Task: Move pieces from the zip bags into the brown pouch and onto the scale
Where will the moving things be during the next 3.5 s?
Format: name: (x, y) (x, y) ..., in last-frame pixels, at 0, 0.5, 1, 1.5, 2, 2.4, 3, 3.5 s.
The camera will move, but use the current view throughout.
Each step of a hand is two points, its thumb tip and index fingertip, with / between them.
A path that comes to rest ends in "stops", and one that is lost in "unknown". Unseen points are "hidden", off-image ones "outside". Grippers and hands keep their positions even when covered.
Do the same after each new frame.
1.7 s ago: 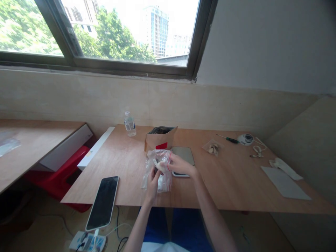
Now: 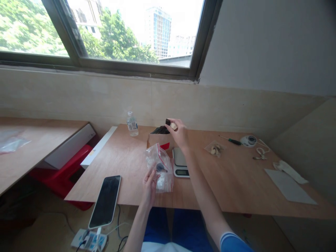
clear zip bag with red seal: (157, 160) (157, 160) (156, 163) (153, 160) (160, 159) (165, 160) (163, 171) (156, 172)
clear zip bag with red seal: (215, 150) (215, 150) (215, 150) (215, 150) (215, 150) (215, 150) (217, 147) (191, 170)
dark and pale dried pieces: (171, 124) (163, 128) (165, 133) hidden hidden hidden hidden hidden
dark dried slice: (160, 167) (160, 167) (159, 166) (167, 125) hidden hidden hidden hidden
left hand: (155, 171)/(154, 164) (156, 171)/(155, 163) (156, 171)/(154, 162) (153, 170)/(151, 162) (158, 171)/(157, 163) (162, 172)/(162, 167) (156, 171)/(154, 161) (164, 168)/(166, 161)
right hand: (167, 125)/(167, 120) (159, 127)/(159, 117) (162, 165)/(160, 163) (169, 129)/(168, 127) (161, 153)/(162, 148) (175, 147)/(171, 150) (215, 152)/(213, 150) (207, 163)/(204, 168)

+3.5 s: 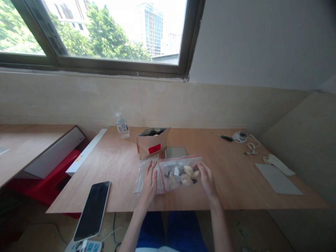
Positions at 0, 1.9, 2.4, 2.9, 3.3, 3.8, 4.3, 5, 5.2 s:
clear zip bag with red seal: (181, 172) (171, 175) (152, 176) (149, 176) (148, 174) (142, 174) (140, 174) (143, 172) (144, 171)
small bunch of pale dried pieces: (188, 171) (167, 178) (153, 175) (162, 172) (162, 171) (154, 125) (146, 136) hidden hidden
right hand: (197, 164)/(194, 169) (189, 160)/(184, 163) (157, 178)/(156, 164) (154, 171)/(152, 165) (155, 170)/(153, 165) (152, 128)/(149, 124) (151, 135)/(143, 134) (153, 154)/(150, 153) (153, 164)/(149, 162)

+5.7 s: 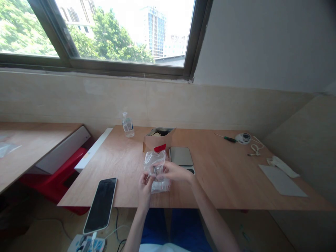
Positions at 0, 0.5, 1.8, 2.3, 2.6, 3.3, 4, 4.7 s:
clear zip bag with red seal: (155, 167) (152, 163) (161, 166) (157, 174) stops
tan dried piece: (159, 170) (162, 162) hidden hidden hidden hidden hidden hidden
left hand: (154, 175)/(152, 174) (145, 171)/(148, 167) (149, 174)/(149, 170) (151, 164)/(149, 166) (158, 165)/(152, 157) (166, 172)/(166, 163) (167, 172)/(167, 163) (165, 170)/(168, 163)
right hand: (157, 178)/(150, 167) (159, 168)/(158, 160) (168, 154)/(169, 154) (170, 172)/(167, 169) (193, 171)/(190, 169) (172, 158)/(185, 147) (207, 166)/(205, 164) (205, 167)/(203, 165)

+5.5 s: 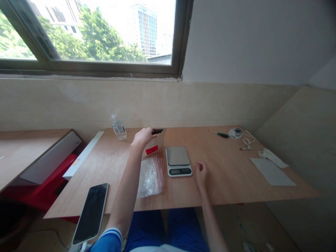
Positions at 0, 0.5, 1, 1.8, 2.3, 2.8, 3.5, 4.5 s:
bunch of tan and dark dried pieces: hidden (157, 133) (178, 156) (180, 151) stops
pale oval dried slice: hidden hidden hidden hidden hidden hidden (151, 132) (172, 155)
pale round dried slice: hidden hidden hidden hidden hidden hidden (155, 136) (183, 158)
left hand: (157, 136)/(155, 137) (155, 135)/(155, 137) (172, 155)/(178, 153) (151, 132)/(154, 132) unknown
right hand: (199, 165)/(197, 163) (198, 165)/(196, 163) (190, 161)/(185, 159) (187, 154)/(189, 150) (190, 160)/(190, 156) (182, 150)/(181, 147) (185, 153)/(181, 150) (181, 160)/(185, 157)

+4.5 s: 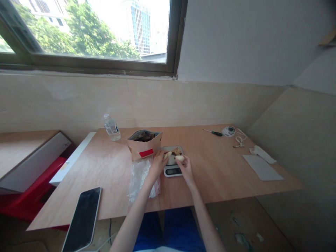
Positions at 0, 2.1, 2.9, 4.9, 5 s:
left hand: (167, 159)/(169, 154) (146, 136)/(146, 139) (153, 176)/(152, 175) unknown
right hand: (178, 160)/(181, 157) (196, 166)/(194, 164) (195, 166)/(194, 165) (191, 159)/(188, 156) (191, 160)/(188, 157)

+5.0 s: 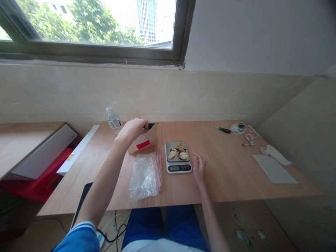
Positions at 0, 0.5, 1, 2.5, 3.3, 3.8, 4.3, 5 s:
pale dried slice: hidden hidden hidden (196, 159) (200, 168) stops
thin dark dried piece: (145, 128) (160, 131) (170, 167) hidden hidden hidden hidden hidden
left hand: (143, 129)/(147, 131) (150, 143)/(152, 143) (165, 175)/(165, 171) (173, 156)/(172, 155) (172, 152)/(173, 154) (153, 173)/(154, 168) (150, 179)/(151, 180) (146, 177)/(146, 177)
right hand: (196, 158)/(192, 154) (192, 164)/(188, 161) (172, 168)/(170, 165) (199, 161)/(193, 154) (204, 171)/(199, 165) (166, 192)/(158, 190) (162, 189)/(158, 185) (165, 190)/(163, 189)

